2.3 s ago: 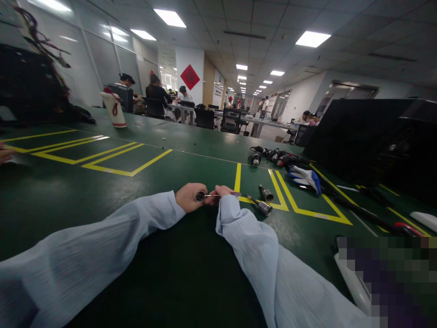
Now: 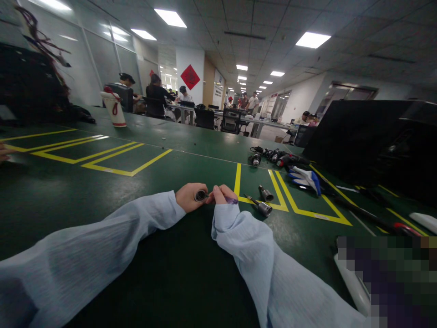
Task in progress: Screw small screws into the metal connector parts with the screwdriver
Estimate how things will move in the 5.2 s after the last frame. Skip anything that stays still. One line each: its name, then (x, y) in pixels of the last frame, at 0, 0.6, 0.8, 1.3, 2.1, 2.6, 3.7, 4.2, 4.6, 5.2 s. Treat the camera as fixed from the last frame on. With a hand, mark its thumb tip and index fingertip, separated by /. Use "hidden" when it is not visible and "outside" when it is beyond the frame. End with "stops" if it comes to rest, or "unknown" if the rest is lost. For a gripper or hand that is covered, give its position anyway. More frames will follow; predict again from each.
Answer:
cylindrical metal connector: (200, 195) (199, 196) (199, 196) (199, 197) (198, 194) (198, 192) (196, 230) (186, 229) (187, 226) (195, 246)
purple-handled screwdriver: (227, 199) (227, 196) (229, 194) (229, 195) (229, 195) (230, 194) hidden (223, 210) (235, 222) (252, 261)
left hand: (206, 199)/(204, 199) (206, 200)/(204, 200) (207, 201)/(203, 200) (207, 201)/(204, 201) (206, 200)/(203, 199) (209, 200)/(203, 196) (209, 229)/(202, 232) (215, 272)/(208, 265) (218, 279)/(210, 262) (192, 254)/(202, 247)

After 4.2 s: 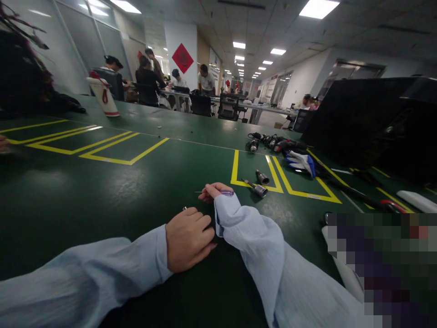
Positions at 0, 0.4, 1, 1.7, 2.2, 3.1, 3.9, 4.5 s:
cylindrical metal connector: (186, 210) (186, 207) (194, 223) (198, 207) (196, 207) (198, 209) (201, 212) (198, 217)
purple-handled screwdriver: (220, 192) (230, 202) (246, 233) (245, 249) (248, 247) (244, 245) (232, 244) (229, 249)
tiny metal ring fastener: hidden hidden (207, 242) (206, 243) (212, 239) (211, 230) hidden hidden
left hand: (213, 243)/(207, 238) (216, 248)/(209, 236) (192, 230)/(201, 224) (201, 218)/(205, 201) (198, 217)/(204, 199) (200, 218)/(206, 201) (203, 222)/(209, 206) (203, 221)/(208, 210)
right hand: (206, 184)/(204, 191) (217, 193)/(214, 199) (228, 220)/(223, 226) (227, 242)/(217, 252) (233, 240)/(224, 248) (229, 233)/(221, 240) (216, 235)/(207, 230) (213, 239)/(205, 236)

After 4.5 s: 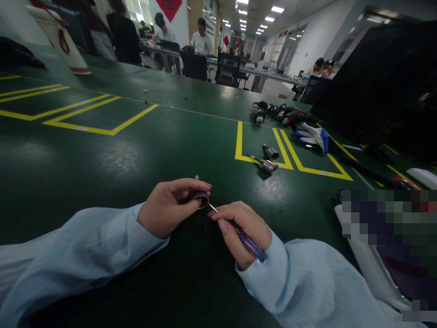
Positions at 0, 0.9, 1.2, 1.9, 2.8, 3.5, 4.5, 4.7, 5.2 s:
purple-handled screwdriver: (242, 236) (260, 230) (258, 232) (254, 237) (264, 246) (253, 239) (251, 234) stops
tiny metal ring fastener: (206, 229) (206, 229) (206, 229) (206, 229) (215, 237) hidden hidden hidden hidden
right hand: (221, 225)/(211, 222) (234, 214)/(231, 239) (231, 216)/(227, 242) (230, 221)/(220, 237) (234, 227)/(238, 257) (228, 223)/(219, 232) (226, 216)/(219, 226) stops

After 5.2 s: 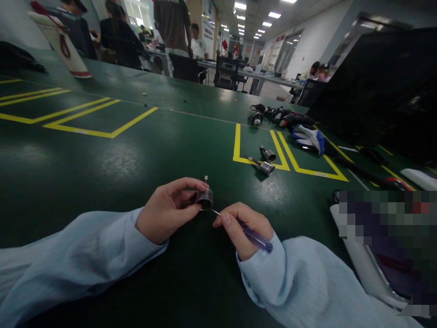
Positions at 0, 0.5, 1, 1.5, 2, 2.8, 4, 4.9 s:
purple-handled screwdriver: (246, 231) (246, 235) (243, 237) (238, 249) (238, 248) (240, 247) (241, 248) (245, 240)
right hand: (222, 216)/(216, 227) (221, 219)/(216, 231) (219, 221)/(215, 229) (215, 229)/(212, 234) (215, 229)/(212, 235) (218, 227)/(214, 234) (219, 229)/(214, 236) (221, 224)/(216, 230)

